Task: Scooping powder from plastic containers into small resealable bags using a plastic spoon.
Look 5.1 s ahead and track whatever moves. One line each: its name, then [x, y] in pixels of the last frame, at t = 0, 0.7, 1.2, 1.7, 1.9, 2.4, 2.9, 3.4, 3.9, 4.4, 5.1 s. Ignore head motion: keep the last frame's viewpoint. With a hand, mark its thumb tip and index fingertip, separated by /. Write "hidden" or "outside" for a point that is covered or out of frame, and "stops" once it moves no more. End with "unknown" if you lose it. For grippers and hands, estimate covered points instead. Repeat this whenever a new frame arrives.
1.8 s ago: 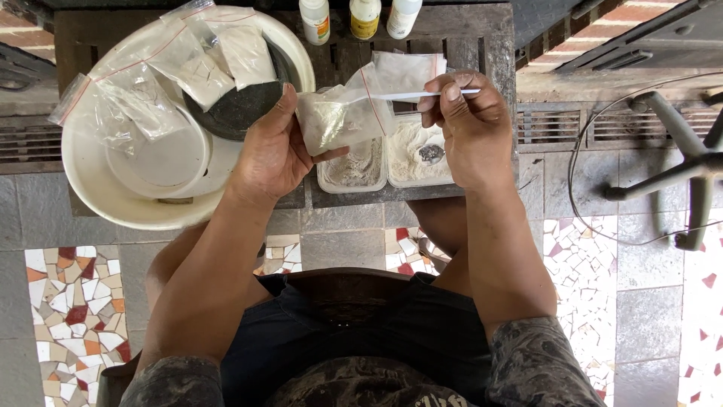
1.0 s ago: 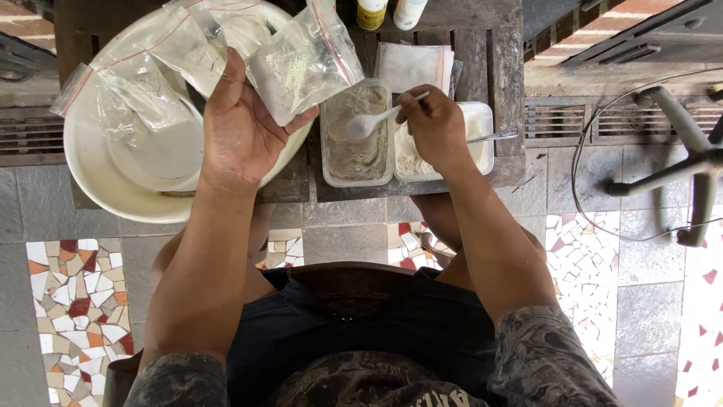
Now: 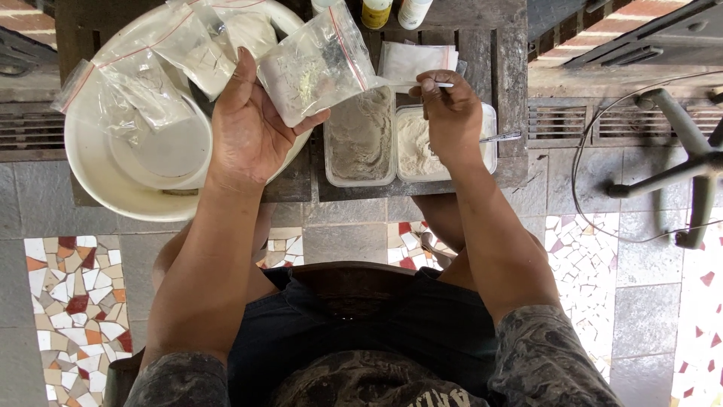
small clear resealable bag with red strip: [315, 67] [316, 68] [315, 69] [317, 70] [317, 70] [318, 72] [335, 91] [343, 103] [347, 109] stops
white plastic spoon: [400, 85] [399, 101] [404, 108] [402, 119] [402, 120] [415, 107] [470, 79] [467, 80] [456, 85] [434, 91] [405, 96]
left hand: [242, 54]/[286, 42] [242, 56]/[285, 43] [242, 56]/[288, 46] [242, 58]/[292, 47] [243, 57]/[290, 46] [246, 55]/[291, 48] [276, 64]/[325, 71] [288, 70]/[332, 79] [296, 73]/[334, 78] [296, 75]/[339, 83] [293, 74]/[333, 87]
right hand: [426, 84]/[421, 82] [415, 98]/[417, 96] [424, 93]/[421, 99] [418, 99]/[416, 111] [416, 98]/[418, 113] [440, 84]/[437, 95] [522, 54]/[517, 68] [510, 56]/[508, 66] [494, 59]/[488, 73] [468, 67]/[465, 84] [437, 85]/[431, 90]

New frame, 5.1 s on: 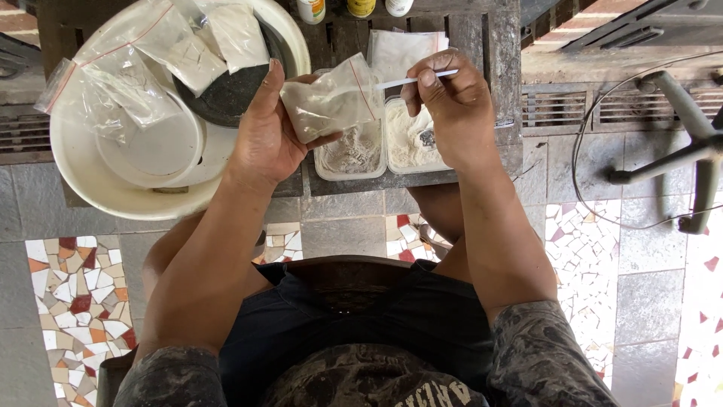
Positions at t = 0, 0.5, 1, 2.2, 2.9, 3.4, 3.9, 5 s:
small clear resealable bag with red strip: [332, 98] [322, 98] [318, 96] [319, 93] [320, 94] [323, 100] [344, 102] [337, 102]
white plastic spoon: [391, 85] [409, 71] [414, 69] [430, 92] [438, 62] [419, 82] [415, 77] [411, 76]
left hand: [273, 66]/[318, 78] [284, 71]/[298, 83] [285, 69]/[297, 81] [277, 67]/[291, 79] [277, 66]/[293, 77] [285, 71]/[302, 80] [308, 95]/[326, 88] [289, 73]/[318, 74]
right hand: [423, 72]/[417, 78] [442, 63]/[442, 64] [448, 63]/[442, 66] [462, 69]/[462, 76] [481, 51]/[479, 57] [456, 68]/[456, 71] [456, 60]/[451, 70] [453, 62]/[450, 70]

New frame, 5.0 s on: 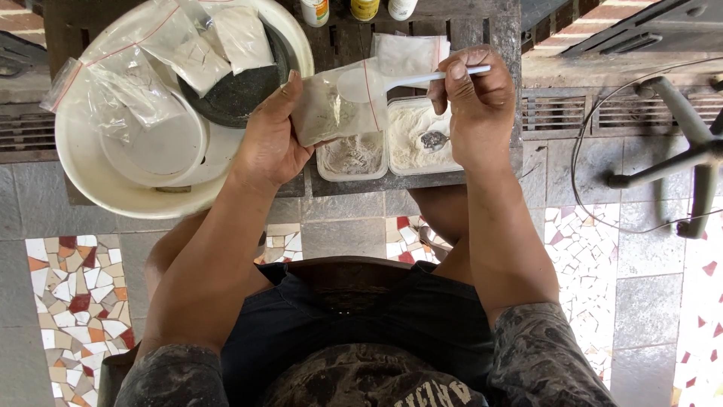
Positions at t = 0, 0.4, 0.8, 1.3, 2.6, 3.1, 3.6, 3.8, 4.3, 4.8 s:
small clear resealable bag with red strip: [340, 103] [338, 103] [305, 78] [303, 76] [304, 81] [310, 89] [320, 98] [326, 98] [335, 100] [298, 73]
white plastic spoon: [413, 78] [421, 80] [443, 63] [391, 82] [441, 63] [432, 68] [417, 78] [389, 91] [404, 80] [432, 57]
left hand: [294, 75]/[322, 75] [283, 68]/[330, 79] [242, 51]/[289, 50] [244, 51]/[285, 44] [250, 51]/[288, 58] [260, 58]/[294, 68] [271, 62]/[304, 78] [278, 65]/[309, 79] [285, 67]/[322, 81] [248, 54]/[287, 58]
right hand: [455, 65]/[452, 72] [463, 61]/[459, 72] [486, 54]/[482, 59] [417, 79]/[409, 80] [492, 50]/[484, 58] [480, 55]/[467, 61] [455, 67]/[446, 72] [425, 88]/[411, 86] [442, 77]/[428, 77] [485, 53]/[472, 57]

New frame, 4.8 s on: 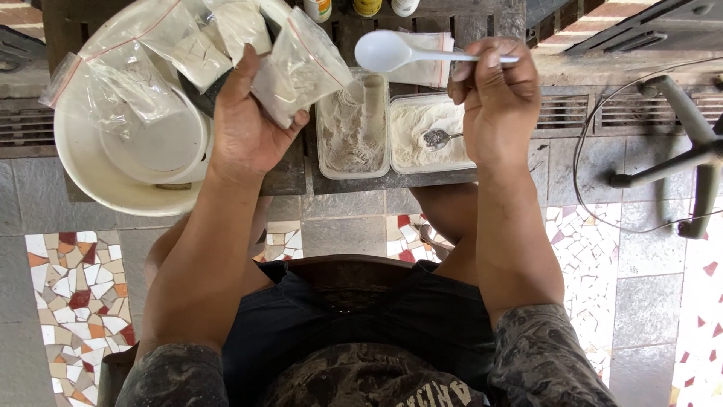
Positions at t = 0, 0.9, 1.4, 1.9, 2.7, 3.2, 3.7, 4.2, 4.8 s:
small clear resealable bag with red strip: [299, 70] [307, 70] [308, 71] [308, 78] [330, 102] [339, 101] [329, 94] [315, 81] [342, 101]
white plastic spoon: [435, 54] [391, 100] [394, 100] [439, 69] [439, 71] [406, 86] [425, 66] [388, 99] hidden
left hand: [248, 49]/[288, 54] [252, 51]/[293, 52] [254, 52]/[295, 55] [266, 55]/[291, 61] [299, 74]/[311, 84] [298, 71]/[334, 80] [279, 66]/[310, 77] [260, 57]/[291, 68] [302, 75]/[330, 82]
right hand: [489, 50]/[476, 55] [417, 82]/[407, 90] [418, 82]/[410, 90] [481, 52]/[478, 62] [489, 51]/[473, 61] [443, 80]/[433, 84] [476, 61]/[463, 62] [409, 95]/[398, 94] [380, 106]/[386, 89]

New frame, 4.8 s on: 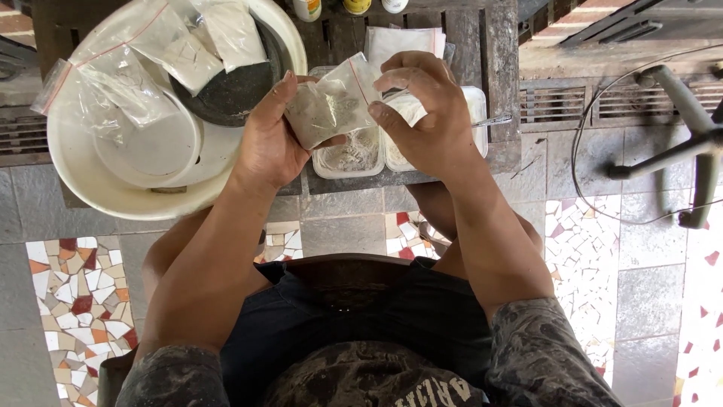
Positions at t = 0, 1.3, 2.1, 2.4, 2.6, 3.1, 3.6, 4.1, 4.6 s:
small clear resealable bag with red strip: [334, 102] [366, 92] [367, 93] [352, 100] [352, 99] [352, 99] [361, 99] [360, 102] [354, 98]
left hand: [293, 77]/[322, 83] [350, 130]/[347, 112] [348, 134]/[351, 121] [325, 117]/[320, 121] [309, 96]/[338, 84] [346, 121]/[352, 94] [315, 99]/[349, 94] [325, 107]/[345, 94] [342, 124]/[338, 122]
right hand: [372, 105]/[378, 88] [398, 79]/[401, 91] [398, 83]/[400, 95] [391, 89]/[405, 108] [388, 87]/[399, 103] [388, 88]/[400, 106] [386, 92]/[394, 97] [391, 89]/[401, 96] [394, 84]/[394, 91]

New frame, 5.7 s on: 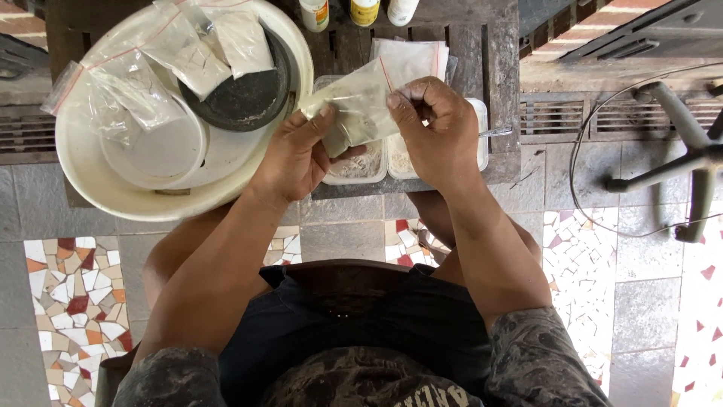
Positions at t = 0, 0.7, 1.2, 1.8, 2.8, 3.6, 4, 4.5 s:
small clear resealable bag with red strip: [355, 107] [348, 105] [352, 109] [324, 80] [315, 78] [304, 87] [313, 95] [321, 99]
white plastic spoon: hidden hidden hidden [378, 116] [386, 103] [450, 78] [452, 81] [441, 83]
left hand: [328, 110]/[341, 115] [309, 89]/[332, 89] [307, 94]/[339, 90] [254, 65]/[302, 57] [241, 62]/[295, 54] [241, 61]/[290, 60] [254, 64]/[303, 66] [263, 67]/[310, 72]
right hand: [393, 100]/[395, 106] [388, 103]/[393, 114] [391, 103]/[393, 119] [397, 99]/[402, 101] [397, 98]/[393, 101] [497, 55]/[481, 70] [512, 62]/[497, 69] [487, 65]/[477, 76]

